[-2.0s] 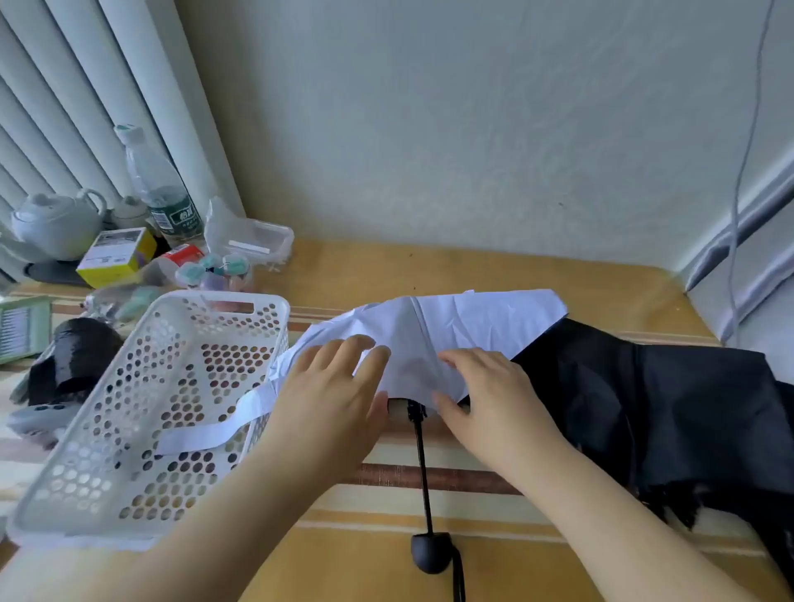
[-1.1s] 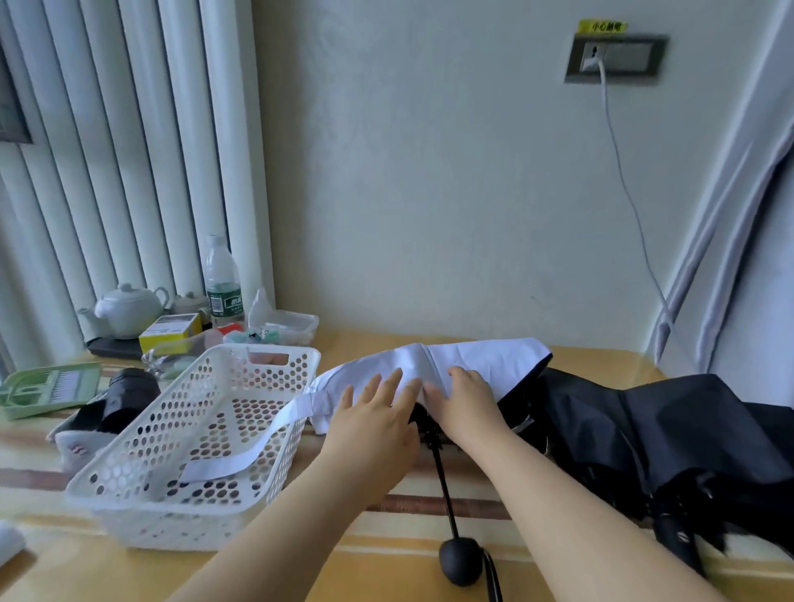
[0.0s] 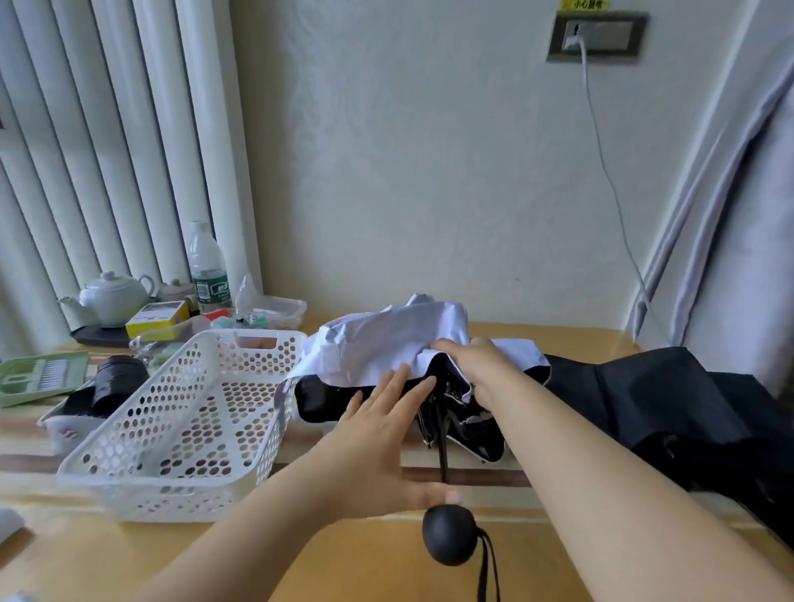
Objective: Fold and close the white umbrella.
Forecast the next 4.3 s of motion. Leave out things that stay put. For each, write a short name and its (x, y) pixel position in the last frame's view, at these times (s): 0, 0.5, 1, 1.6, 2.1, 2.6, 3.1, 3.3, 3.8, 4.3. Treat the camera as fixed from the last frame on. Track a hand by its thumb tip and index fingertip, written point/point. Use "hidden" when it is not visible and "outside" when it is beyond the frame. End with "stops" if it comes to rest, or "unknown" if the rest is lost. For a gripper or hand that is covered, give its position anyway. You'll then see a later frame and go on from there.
white folding umbrella with black lining: (409, 362) (432, 335) (439, 289) (436, 327) (402, 350) (392, 364) (398, 364) (410, 360) (415, 347) (404, 338)
left hand: (459, 488)/(436, 367) (458, 490)/(422, 427) (431, 438)/(433, 437) (422, 435)/(406, 437) (426, 434)/(420, 418) (423, 407)/(430, 406) (430, 404)/(448, 422) (425, 391)/(418, 390) (400, 357)/(410, 344) (444, 394)/(427, 412)
right hand: (428, 342)/(443, 353) (459, 320)/(471, 330) (467, 254)/(545, 274) (464, 310)/(477, 307) (436, 337)/(449, 314) (457, 304)/(458, 334) (430, 355)/(441, 371) (439, 355)/(450, 363) (421, 338)/(427, 352) (424, 336)/(421, 339)

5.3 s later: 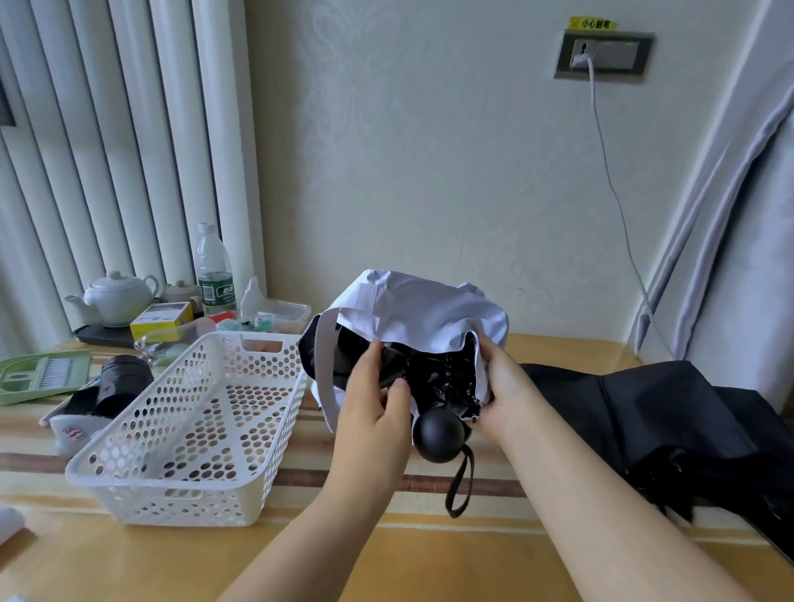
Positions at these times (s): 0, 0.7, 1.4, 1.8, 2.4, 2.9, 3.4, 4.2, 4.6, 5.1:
white folding umbrella with black lining: (409, 348) (407, 350) (394, 370) (406, 394) (402, 388) (406, 378) (405, 381) (415, 381) (415, 362) (415, 348)
left hand: (399, 376)/(397, 334) (459, 428)/(444, 386) (406, 431)/(394, 374) (414, 455)/(396, 397) (402, 438)/(387, 383) (421, 428)/(415, 385) (416, 435)/(413, 380) (429, 458)/(428, 394) (429, 414)/(417, 382) (413, 408)/(416, 422)
right hand: (463, 324)/(439, 340) (463, 323)/(435, 340) (407, 344)/(437, 295) (406, 303)/(406, 307) (422, 375)/(473, 351) (416, 342)/(448, 376) (427, 362)/(446, 320) (422, 345)/(478, 360) (437, 351)/(442, 358) (447, 342)/(451, 334)

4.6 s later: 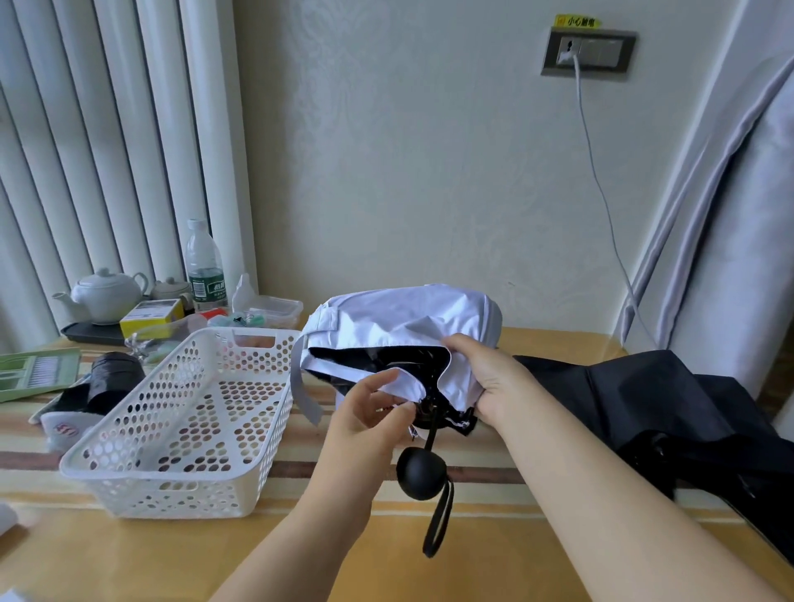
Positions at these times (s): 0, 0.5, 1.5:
left hand: (421, 401)/(409, 372) (406, 397)/(408, 410) (418, 361)/(412, 375)
right hand: (429, 343)/(434, 350) (438, 334)/(442, 326) (440, 330)/(423, 347)

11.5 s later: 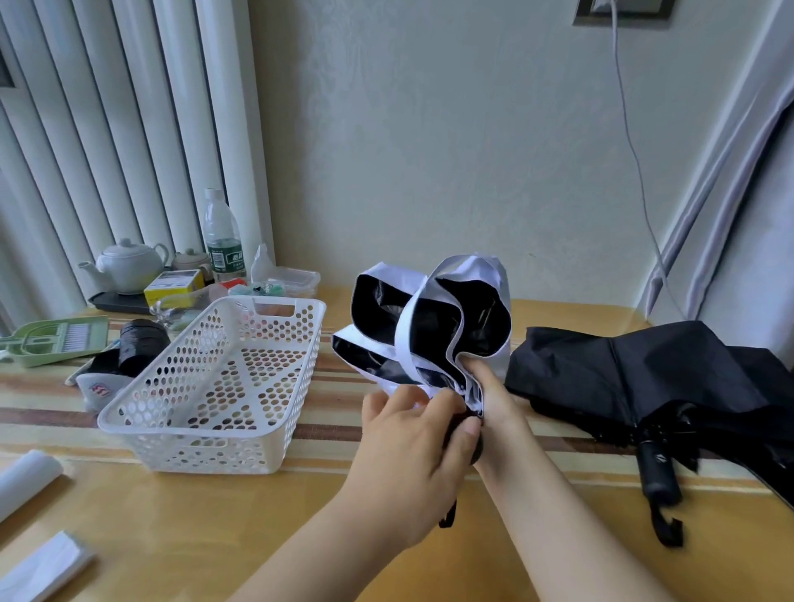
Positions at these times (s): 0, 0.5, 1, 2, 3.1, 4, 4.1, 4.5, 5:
white folding umbrella with black lining: (428, 333) (449, 321) (450, 316) (441, 332) (451, 328) (428, 328) (429, 331) (435, 334) (451, 331)
left hand: (476, 420)/(470, 422) (409, 388)/(409, 389) (432, 364)/(439, 372) (455, 396)/(463, 412) (456, 439)/(461, 373) (453, 439)/(470, 395) (450, 442)/(471, 396) (461, 451)/(471, 376) (467, 456)/(450, 395)
right hand: (451, 350)/(419, 359) (473, 337)/(443, 340) (469, 343)/(440, 348) (450, 356)/(428, 370) (441, 350)/(414, 359) (444, 367)/(438, 338) (440, 375)/(432, 346) (439, 370)/(437, 361) (455, 363)/(455, 350)

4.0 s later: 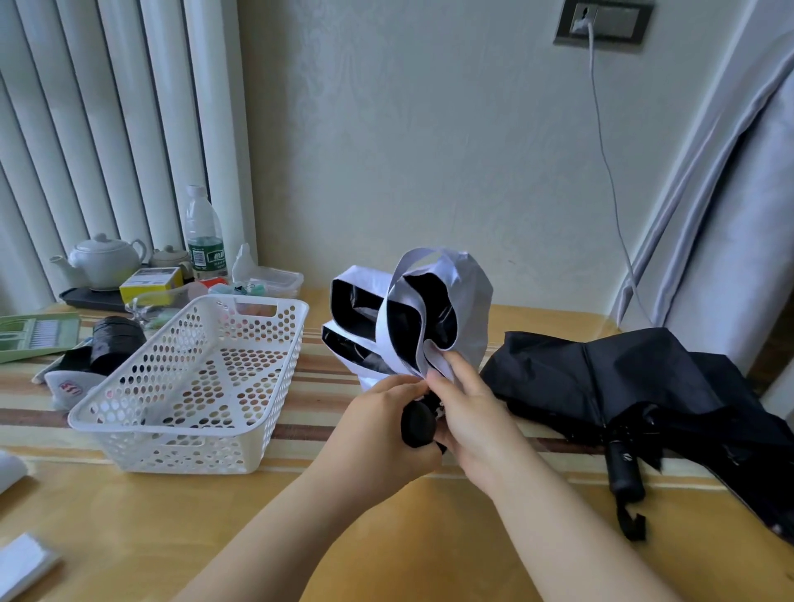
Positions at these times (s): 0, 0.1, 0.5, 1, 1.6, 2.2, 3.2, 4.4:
white folding umbrella with black lining: (409, 329) (410, 332) (416, 335) (432, 332) (449, 306) (442, 298) (428, 302) (397, 321)
left hand: (432, 437)/(449, 394) (429, 439)/(450, 395) (439, 449)/(450, 376) (444, 453)/(429, 394) (441, 416)/(430, 394) (401, 348)/(405, 343) (359, 317)/(377, 320) (393, 171)/(389, 176)
right hand: (425, 368)/(419, 339) (421, 375)/(413, 346) (419, 370)/(418, 362) (435, 364)/(436, 351) (440, 345)/(441, 326) (437, 326)/(422, 314) (433, 324)/(426, 321) (407, 356)/(408, 342)

